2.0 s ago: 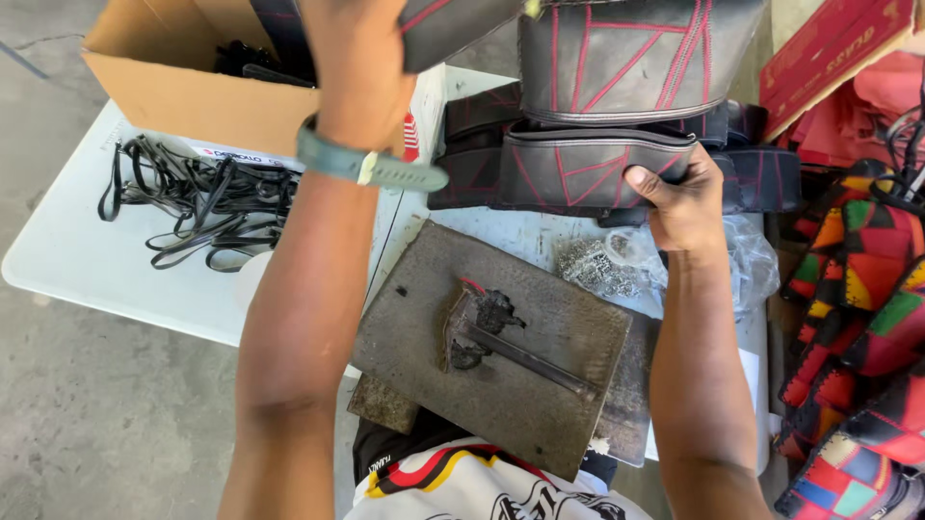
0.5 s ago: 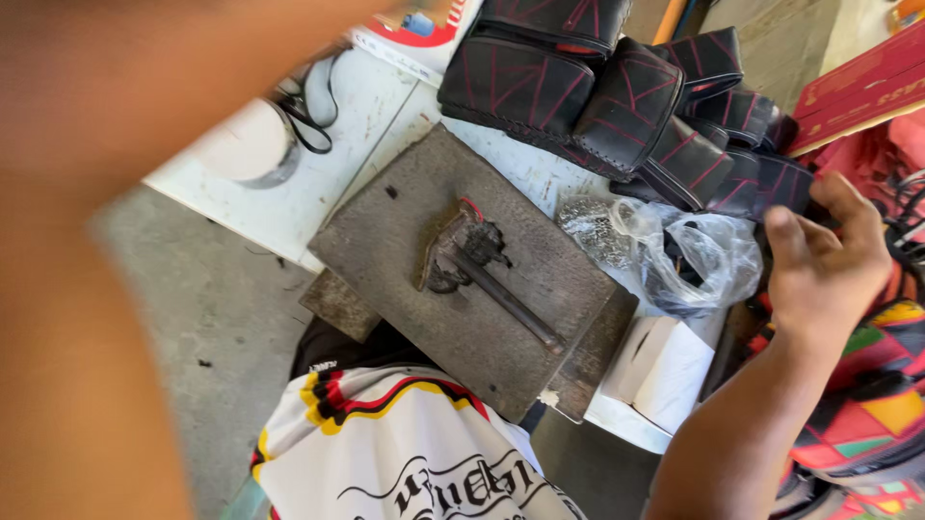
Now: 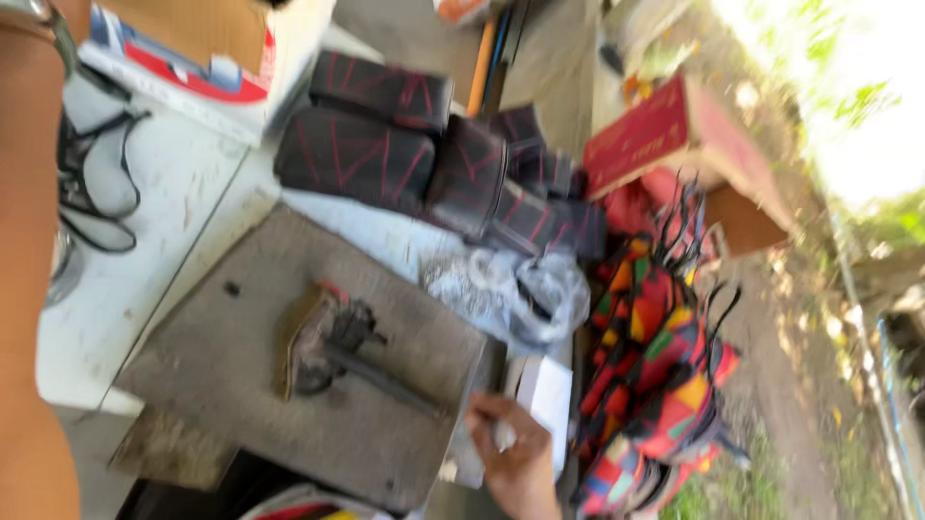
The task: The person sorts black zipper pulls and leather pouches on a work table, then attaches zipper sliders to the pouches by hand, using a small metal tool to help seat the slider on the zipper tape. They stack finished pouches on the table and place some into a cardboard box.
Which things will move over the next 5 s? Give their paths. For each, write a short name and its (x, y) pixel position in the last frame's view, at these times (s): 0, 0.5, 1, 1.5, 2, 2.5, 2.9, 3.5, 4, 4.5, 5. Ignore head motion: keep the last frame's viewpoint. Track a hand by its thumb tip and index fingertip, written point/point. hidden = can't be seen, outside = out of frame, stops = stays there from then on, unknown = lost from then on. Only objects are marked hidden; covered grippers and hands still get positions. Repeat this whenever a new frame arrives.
round jar with white lid: (61, 267) (61, 267) (155, 266) (236, 151) (210, 157) (203, 150) stops
tangled bunch of black leather straps: (95, 173) (95, 173) (95, 173) (95, 173) (95, 173) (95, 173) (95, 173) (95, 173) outside outside outside
right hand: (472, 418)/(478, 400) (390, 407)/(405, 357) (399, 393)/(405, 361) (423, 386)/(430, 365) (419, 395)/(428, 367) (419, 399)/(436, 358) (374, 363)/(380, 336) (263, 338)/(258, 295) (222, 333)/(215, 293) (214, 320)/(210, 282) (118, 300)/(108, 228)

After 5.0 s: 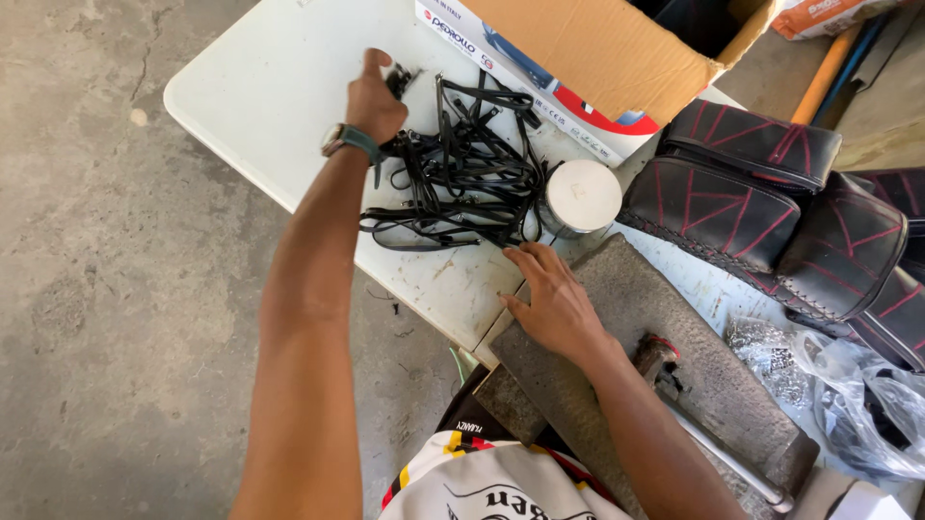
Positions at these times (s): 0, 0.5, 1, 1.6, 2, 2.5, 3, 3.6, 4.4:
tangled bunch of black leather straps: (455, 166) (473, 174) (469, 172) (435, 159) (440, 93) (528, 24) (815, 140) (848, 182) (921, 189)
black leather loop strap: hidden hidden hidden hidden hidden (371, 165) (360, 201) (376, 202) (501, 231)
black leather loop strap: hidden hidden hidden hidden (494, 248) (494, 248) (494, 248) (494, 248) (480, 277)
left hand: (400, 107)/(394, 51) (466, 109)/(482, 69) (428, 290)/(419, 171) (443, 182)/(439, 112) (460, 140)/(432, 36) (331, 53)/(320, 5) (403, 195)/(395, 175) (386, 186)/(372, 156) (493, 219)/(481, 203)
right hand: (504, 302)/(510, 249) (499, 290)/(514, 230) (503, 133)/(535, 85) (443, 215)/(443, 120) (443, 128)/(458, 77) (518, 65)/(525, 14) (759, 168)/(776, 144) (792, 201)/(842, 158) (838, 212)/(879, 179)

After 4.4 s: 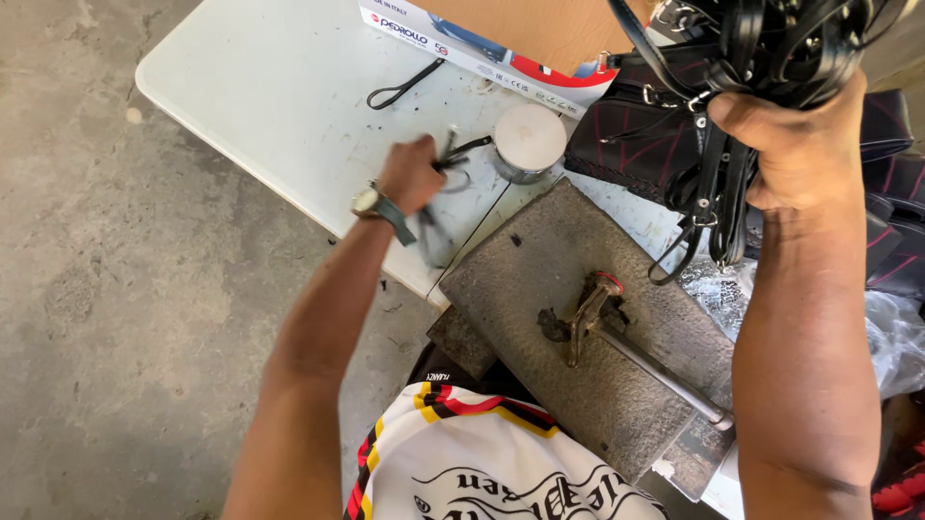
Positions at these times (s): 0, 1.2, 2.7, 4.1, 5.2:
tangled bunch of black leather straps: (773, 65) (842, 178) outside outside outside
black leather loop strap: (441, 173) (399, 203) (840, 305) outside hidden
black leather loop strap: (431, 224) (409, 199) (794, 311) outside hidden
black leather loop strap: (462, 149) (415, 199) (829, 316) outside hidden
black leather loop strap: (405, 85) (420, 200) (776, 322) outside hidden
left hand: (444, 171)/(432, 157) (383, 209)/(382, 187) (742, 301)/(766, 277) outside outside/(910, 309)
right hand: (715, 104)/(745, 66) (844, 181)/(821, 148) outside (924, 404)/outside outside

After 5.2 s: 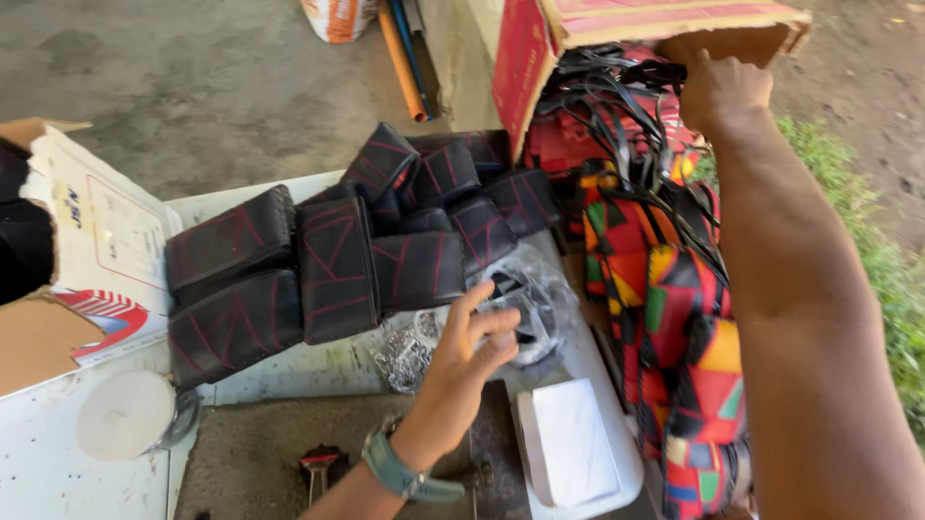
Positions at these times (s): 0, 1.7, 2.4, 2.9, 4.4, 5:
round jar with white lid: (133, 415) (90, 441) (104, 447) (78, 469) stops
open cardboard box: (72, 253) hidden outside outside outside outside
right hand: (693, 84)/(700, 62) (143, 500)/(68, 410) outside/(60, 473) outside outside outside

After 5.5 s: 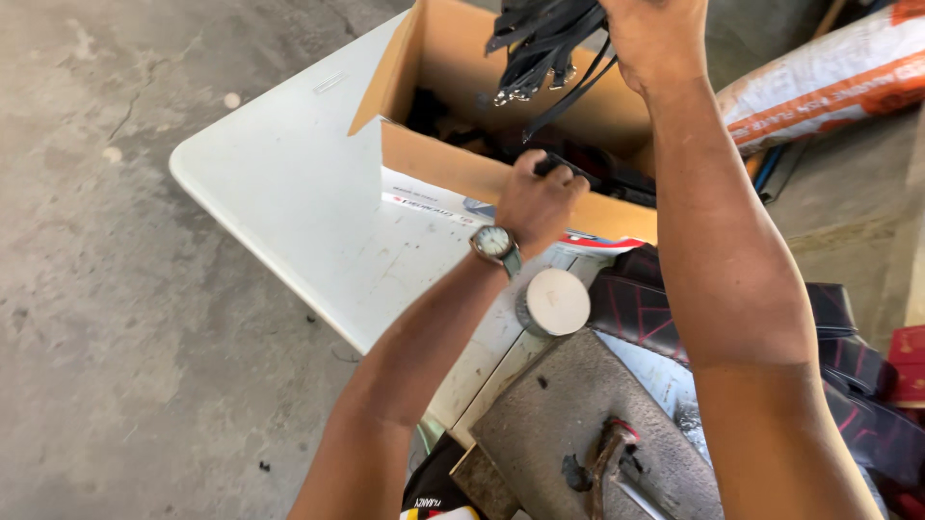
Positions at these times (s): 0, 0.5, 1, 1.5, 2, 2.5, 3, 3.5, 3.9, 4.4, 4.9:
open cardboard box: (520, 130) (546, 207) (546, 207) (546, 207) (546, 207) (546, 207) (546, 207) (546, 207) (546, 207) (546, 207) (536, 141)
bundle of black straps with metal clips: (546, 40) (507, 171) (473, 284) (444, 274) (447, 279) (457, 280) (459, 279) (466, 285) (471, 306) stops
yellow rubber band: hidden hidden hidden hidden hidden (470, 271) (470, 271) (446, 265) (459, 277) (543, 254) (663, 170)
left hand: (572, 197)/(581, 189) (505, 185)/(491, 149) (458, 301)/(432, 253) (429, 295)/(406, 280) (415, 273)/(416, 274) (425, 296)/(426, 286) (474, 281)/(454, 288) (448, 250)/(453, 253) (460, 266)/(460, 267) (535, 235)/(518, 215) (487, 224)/(481, 212)

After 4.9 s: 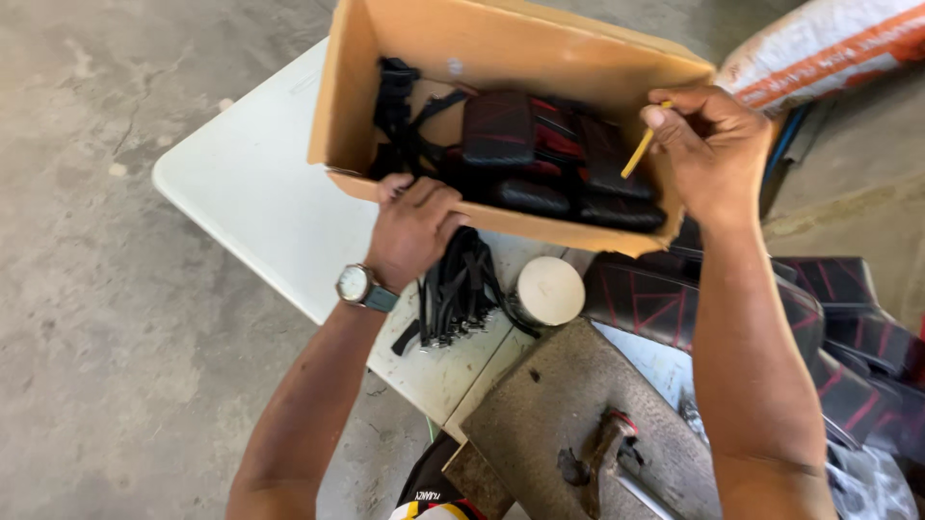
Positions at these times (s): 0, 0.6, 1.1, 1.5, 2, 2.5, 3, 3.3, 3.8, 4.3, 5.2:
open cardboard box: (506, 123) (519, 121) (521, 122) (520, 129) (514, 149) (525, 183) (521, 180) (521, 150) (521, 142) (520, 143) (513, 119)
yellow rubber band: (643, 144) (604, 159) stops
black loop strap with metal clip: hidden hidden (419, 95) (416, 83) (446, 84) (495, 272) (483, 315) stops
black loop strap with metal clip: hidden hidden hidden hidden hidden hidden hidden hidden hidden (421, 144) (501, 63)
left hand: (464, 214)/(456, 203) (463, 241)/(457, 230) (462, 247)/(457, 238) (466, 246)/(459, 235) (463, 228)/(458, 220) (472, 190)/(463, 174) (463, 208)/(461, 193) (461, 245)/(458, 233) (453, 254)/(459, 243) (455, 250)/(458, 241) (461, 214)/(459, 201)
right hand: (648, 109)/(654, 102) (432, 107)/(426, 64) (435, 98)/(423, 86) (437, 107)/(431, 100) (496, 77)/(509, 86) (499, 299)/(491, 311) (529, 333)/(516, 294) (492, 147)/(490, 127) (422, 171)/(429, 149) (429, 157)/(428, 138) (521, 17)/outside

